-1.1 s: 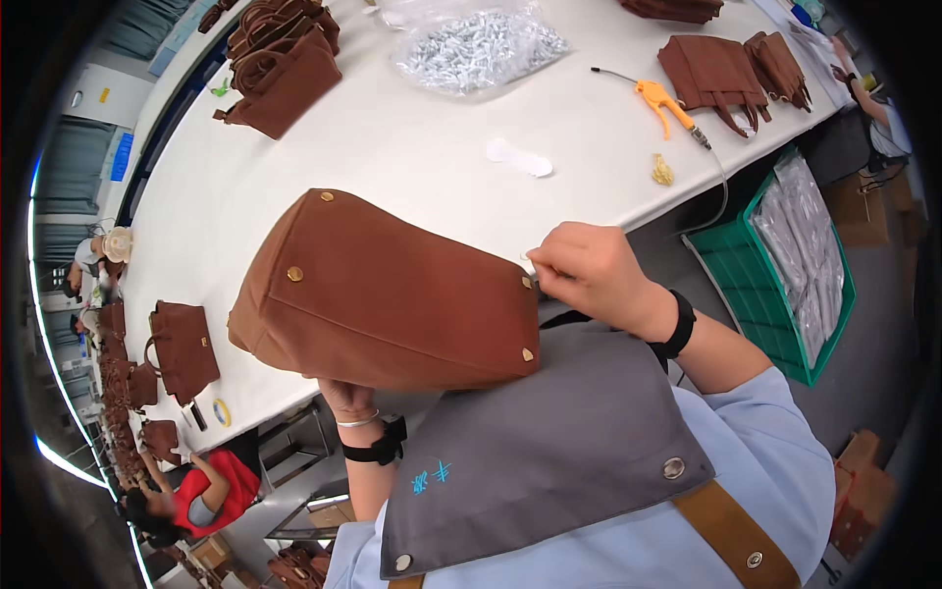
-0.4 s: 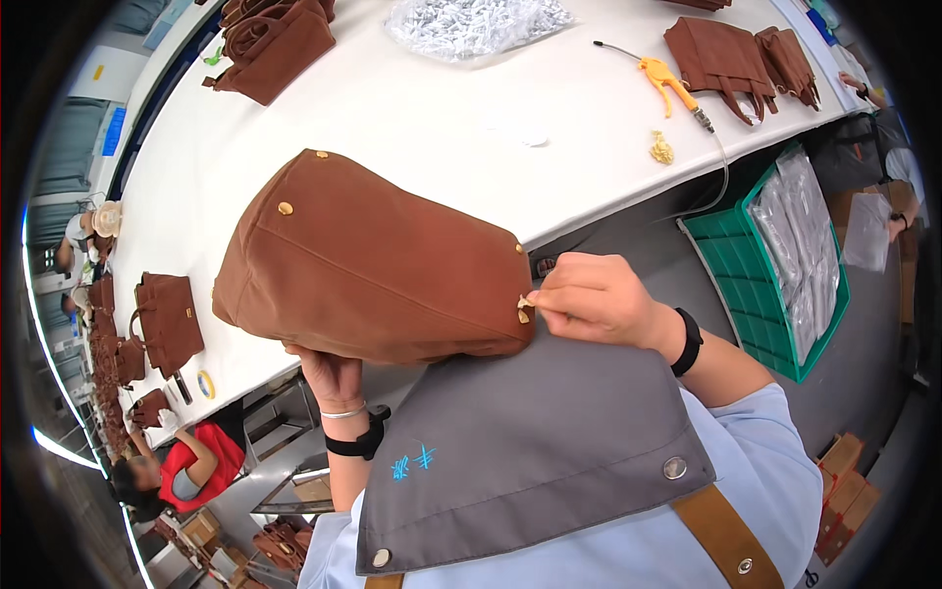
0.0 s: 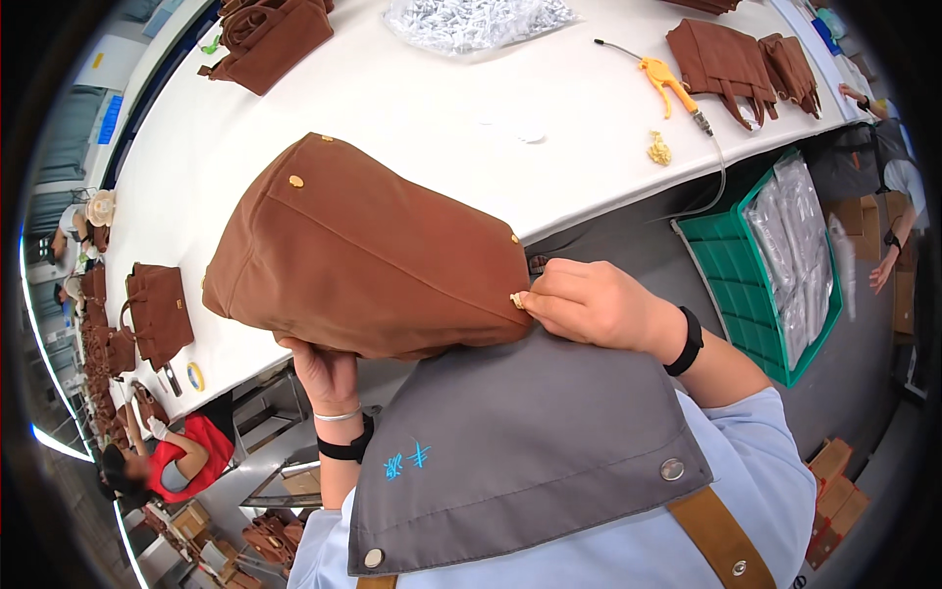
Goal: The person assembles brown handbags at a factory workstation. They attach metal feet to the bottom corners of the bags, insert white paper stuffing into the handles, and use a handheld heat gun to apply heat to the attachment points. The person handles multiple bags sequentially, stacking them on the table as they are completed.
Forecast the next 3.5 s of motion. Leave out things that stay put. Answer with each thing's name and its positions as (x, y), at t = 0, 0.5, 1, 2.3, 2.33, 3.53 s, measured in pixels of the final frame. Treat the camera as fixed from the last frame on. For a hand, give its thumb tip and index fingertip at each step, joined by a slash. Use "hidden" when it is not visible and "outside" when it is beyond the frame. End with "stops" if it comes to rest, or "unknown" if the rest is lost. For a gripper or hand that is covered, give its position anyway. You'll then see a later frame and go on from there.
brown handbag with gold feet: (361, 253) (365, 234) (369, 223) (354, 191) (351, 193) hidden
small yellowish protective film scrap: (518, 299) (522, 271) (523, 258) (578, 193) (580, 190) hidden
left hand: (276, 342)/(289, 298) (279, 313)/(296, 271) (282, 298)/(301, 257) (258, 281)/(278, 242) (256, 274)/(274, 237) (144, 317)/(125, 332)
right hand: (540, 307)/(530, 296) (543, 277)/(532, 264) (546, 268)/(535, 254) (592, 185)/(588, 195) (597, 183)/(593, 192) (659, 177)/(669, 145)

